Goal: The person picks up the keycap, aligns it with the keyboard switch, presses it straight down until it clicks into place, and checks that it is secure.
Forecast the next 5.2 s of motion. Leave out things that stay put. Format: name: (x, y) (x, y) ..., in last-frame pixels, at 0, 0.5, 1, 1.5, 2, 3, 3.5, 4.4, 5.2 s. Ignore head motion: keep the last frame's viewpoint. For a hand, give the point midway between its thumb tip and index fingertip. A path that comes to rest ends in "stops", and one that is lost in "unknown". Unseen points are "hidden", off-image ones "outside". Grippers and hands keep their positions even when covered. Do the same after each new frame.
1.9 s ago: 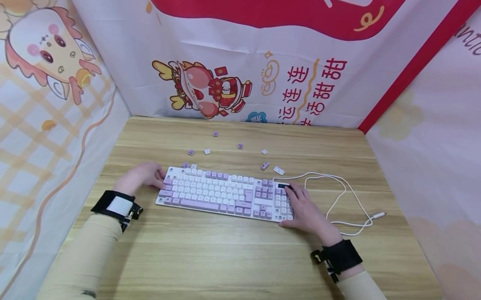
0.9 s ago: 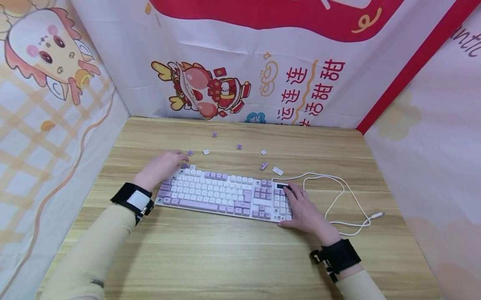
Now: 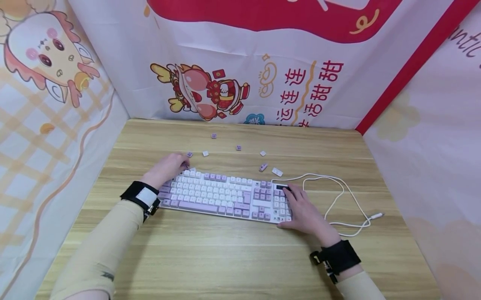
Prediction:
purple keycap: (185, 167) (184, 162) (182, 163) (180, 163) (181, 164) (158, 192) (159, 199) stops
left hand: (185, 166) (184, 163) (184, 165) (183, 164) (181, 163) (158, 191) (156, 199) (157, 202) (155, 195)

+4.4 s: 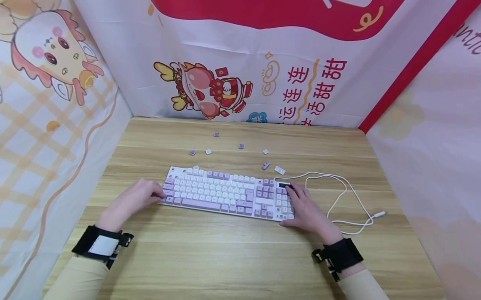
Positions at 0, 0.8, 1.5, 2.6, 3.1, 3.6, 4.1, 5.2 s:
left hand: (160, 199) (159, 193) (158, 193) (191, 155) (192, 151) (190, 156) (197, 154) (198, 157)

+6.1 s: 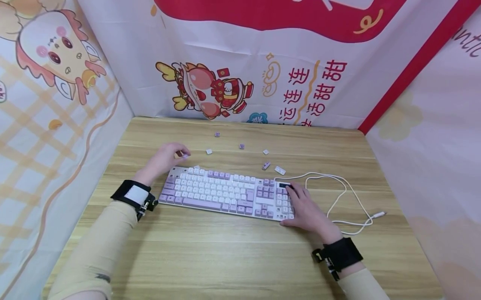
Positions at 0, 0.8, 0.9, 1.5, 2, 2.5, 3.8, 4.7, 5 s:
purple keycap: (186, 156) (173, 165) (173, 165) (173, 167) stops
left hand: (185, 157) (171, 164) (171, 165) (171, 166) (172, 167) (172, 168) (171, 171) (175, 168) (185, 160)

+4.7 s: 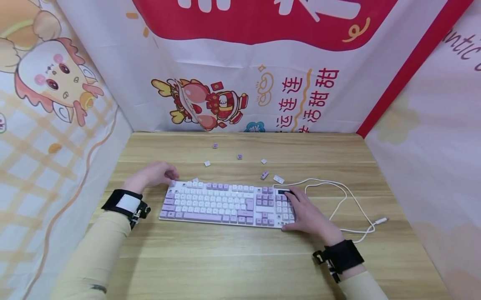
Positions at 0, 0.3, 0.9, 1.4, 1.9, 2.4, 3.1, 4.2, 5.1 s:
white keycap: (195, 180) (195, 180) (197, 179) (197, 177) (200, 170) (203, 165) (205, 166) (182, 180) (183, 182)
left hand: (173, 181) (183, 173) (195, 177) (196, 177) (200, 170) (203, 166) (204, 168) (178, 180) (180, 183)

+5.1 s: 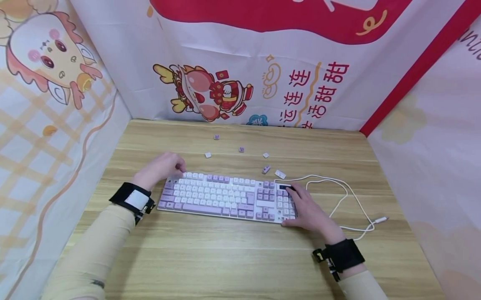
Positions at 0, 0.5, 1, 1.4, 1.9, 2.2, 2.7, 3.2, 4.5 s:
left hand: (180, 175) (180, 174) (180, 175) (180, 175) (180, 175) (181, 175) (180, 174) (185, 173) (206, 155)

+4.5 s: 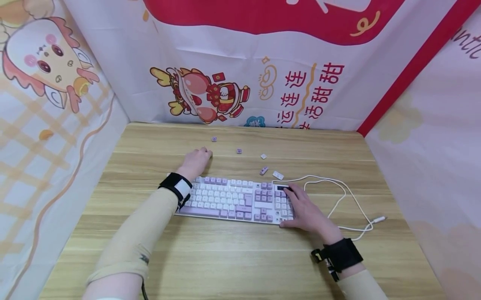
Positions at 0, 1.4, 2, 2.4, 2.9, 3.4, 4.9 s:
white keycap: hidden (217, 162) (213, 162) (199, 161) (176, 169) (174, 180) (173, 182)
left hand: (203, 157) (217, 164) (214, 164) (199, 162) (176, 169) (171, 180) (172, 183)

